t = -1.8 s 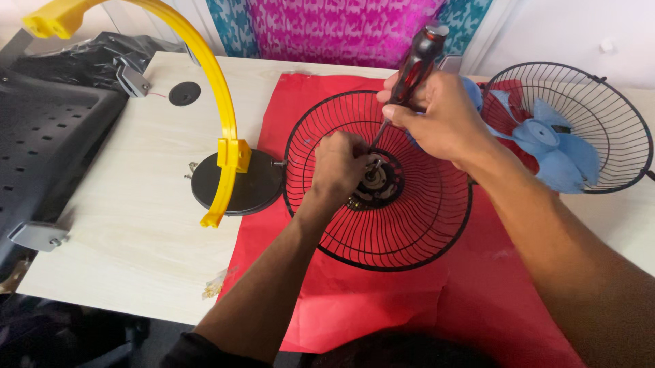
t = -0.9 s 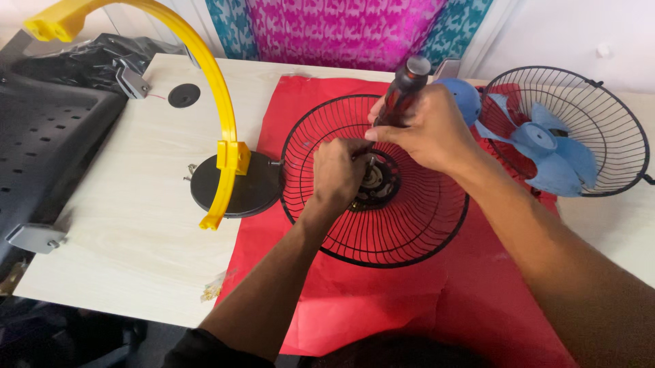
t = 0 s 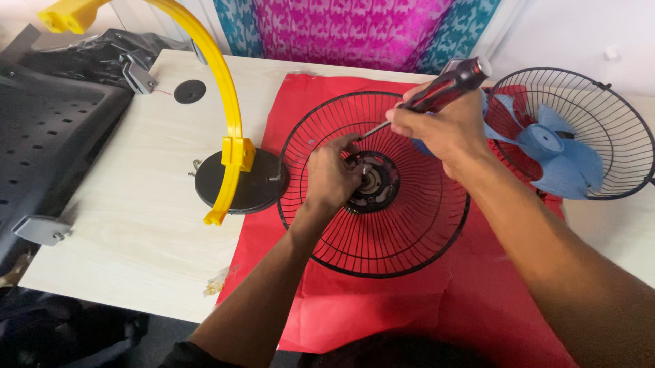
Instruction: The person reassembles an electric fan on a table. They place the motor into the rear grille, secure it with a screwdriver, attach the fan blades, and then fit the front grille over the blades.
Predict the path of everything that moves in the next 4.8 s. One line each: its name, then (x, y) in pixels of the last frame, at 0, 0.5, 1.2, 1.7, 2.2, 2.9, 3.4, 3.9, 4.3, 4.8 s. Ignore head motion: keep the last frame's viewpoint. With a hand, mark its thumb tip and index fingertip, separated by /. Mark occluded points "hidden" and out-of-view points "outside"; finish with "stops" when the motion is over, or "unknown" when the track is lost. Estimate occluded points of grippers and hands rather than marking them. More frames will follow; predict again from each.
red and black screwdriver: (430, 97) (429, 100) (415, 96) (399, 106) (398, 106) (398, 101) (402, 104) (413, 98) (395, 95) (401, 103)
left hand: (364, 170)/(359, 136) (303, 142)/(276, 114) (294, 165)/(289, 167) (293, 165)/(290, 167) (292, 166)/(288, 166) (294, 169)/(288, 168) (324, 162)/(302, 132) (376, 158)/(378, 143) (377, 154)/(376, 152) (367, 152)/(371, 144)
right hand: (392, 114)/(404, 101) (395, 124)/(407, 105) (387, 119)/(401, 114) (371, 134)/(376, 111) (363, 123)/(389, 128) (370, 123)/(392, 127) (372, 124)/(384, 126) (376, 124)/(387, 125) (373, 131)/(377, 118) (365, 124)/(396, 118)

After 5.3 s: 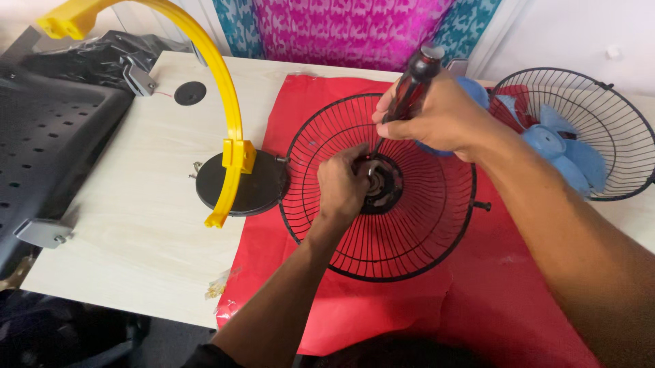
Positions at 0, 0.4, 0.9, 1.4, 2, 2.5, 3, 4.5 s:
red and black screwdriver: (406, 97) (390, 101) (405, 115) (384, 107) (449, 88) (451, 124) (445, 126) (445, 126)
left hand: (371, 161)/(366, 143) (375, 165)/(369, 149) (364, 161)/(364, 152) (370, 163)/(363, 145) (369, 166)/(359, 143) (339, 148)/(328, 133) (185, 155)/(170, 154) (189, 167)/(183, 157)
right hand: (382, 133)/(384, 114) (373, 139)/(386, 122) (368, 142)/(384, 124) (358, 135)/(387, 129) (409, 91)/(421, 95) (407, 120)/(415, 121) (399, 121)/(408, 123) (398, 120)/(407, 121)

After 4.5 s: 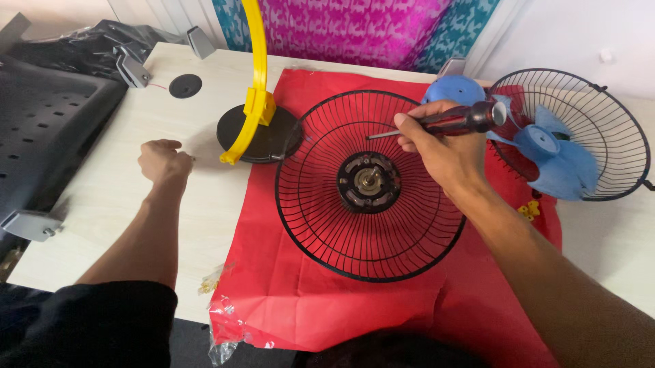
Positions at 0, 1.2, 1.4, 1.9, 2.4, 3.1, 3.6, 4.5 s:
red and black screwdriver: (446, 123) (470, 106) (480, 101) (421, 149) (410, 164) stops
left hand: (187, 160)/(181, 150) (241, 114)/(230, 105) (309, 142)/(306, 133) (288, 143)/(294, 134) (308, 206)/(301, 197) (343, 214)/(331, 194) (334, 210)/(335, 190) (341, 213)/(334, 198)
right hand: (400, 116)/(409, 118) (418, 99)/(431, 110) (427, 100)/(433, 112) (400, 162)/(419, 166) (386, 198)/(416, 185) (393, 192)/(418, 180) (394, 192)/(409, 175) (395, 189)/(408, 175)

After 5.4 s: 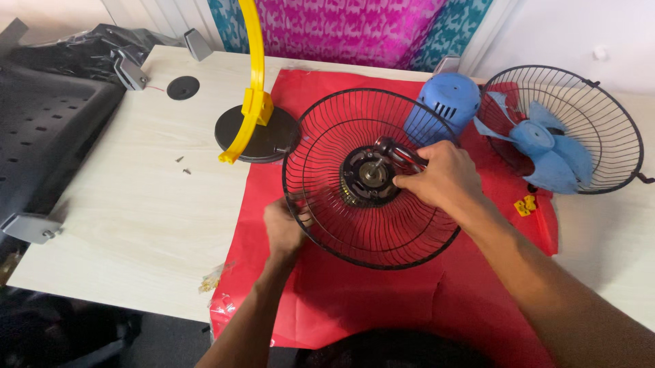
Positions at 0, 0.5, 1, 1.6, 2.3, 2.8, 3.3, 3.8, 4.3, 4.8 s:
red and black screwdriver: (411, 159) (401, 162) (402, 163) (419, 153) (415, 162) (410, 166) (399, 167) (386, 163) (384, 163) (380, 165)
left hand: (307, 210)/(308, 195) (315, 166)/(302, 145) (373, 211)/(371, 184) (373, 173)/(375, 165) (375, 220)/(372, 167) (359, 222)/(362, 170) (354, 221)/(359, 168) (353, 222)/(357, 170) (353, 222)/(359, 171) (354, 217)/(352, 169)
right hand: (397, 183)/(409, 168) (382, 191)/(407, 183) (380, 191)/(400, 180) (394, 165)/(406, 168) (387, 190)/(395, 177) (383, 190)/(389, 179) (374, 192)/(385, 182) (364, 196)/(378, 183) (360, 195)/(379, 183) (360, 200)/(375, 180)

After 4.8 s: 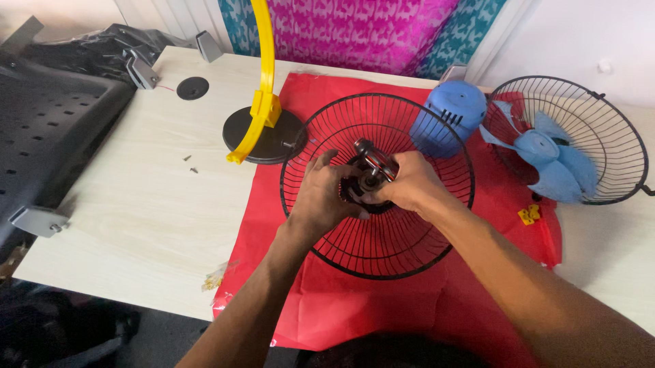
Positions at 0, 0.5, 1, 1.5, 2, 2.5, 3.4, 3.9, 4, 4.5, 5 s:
red and black screwdriver: (387, 168) (390, 170) (414, 130) (412, 133) (411, 136) (419, 132) (411, 137) (393, 159) (394, 162) (391, 151) (387, 156)
left hand: (360, 218)/(359, 171) (318, 157)/(301, 137) (370, 209)/(371, 196) (372, 203)/(373, 192) (370, 201)/(373, 190) (369, 199)/(363, 196) (372, 200)/(374, 190) (372, 201)/(374, 191) (375, 203)/(376, 191) (379, 195)/(376, 192) (366, 195)/(372, 195)
right hand: (366, 202)/(381, 183) (363, 199)/(373, 184) (405, 109)/(399, 121) (391, 144)/(402, 128) (387, 153)/(398, 139) (394, 146)/(407, 132) (385, 153)/(397, 136) (370, 185)/(372, 170) (373, 190)/(371, 174) (368, 187)/(369, 163) (366, 184)/(381, 151)

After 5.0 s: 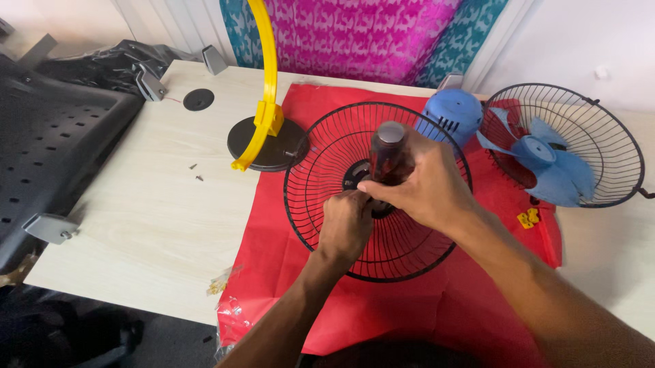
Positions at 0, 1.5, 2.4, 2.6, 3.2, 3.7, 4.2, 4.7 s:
red and black screwdriver: (385, 160) (381, 166) (381, 161) (383, 163) (395, 168) (386, 171) (384, 165) (381, 183)
right hand: (365, 188)/(379, 156) (369, 197)/(361, 184) (368, 195)/(356, 173) (365, 199)/(369, 186) (353, 194)/(362, 171) (364, 200)/(374, 185) (350, 185)/(380, 171) (371, 208)/(352, 191)

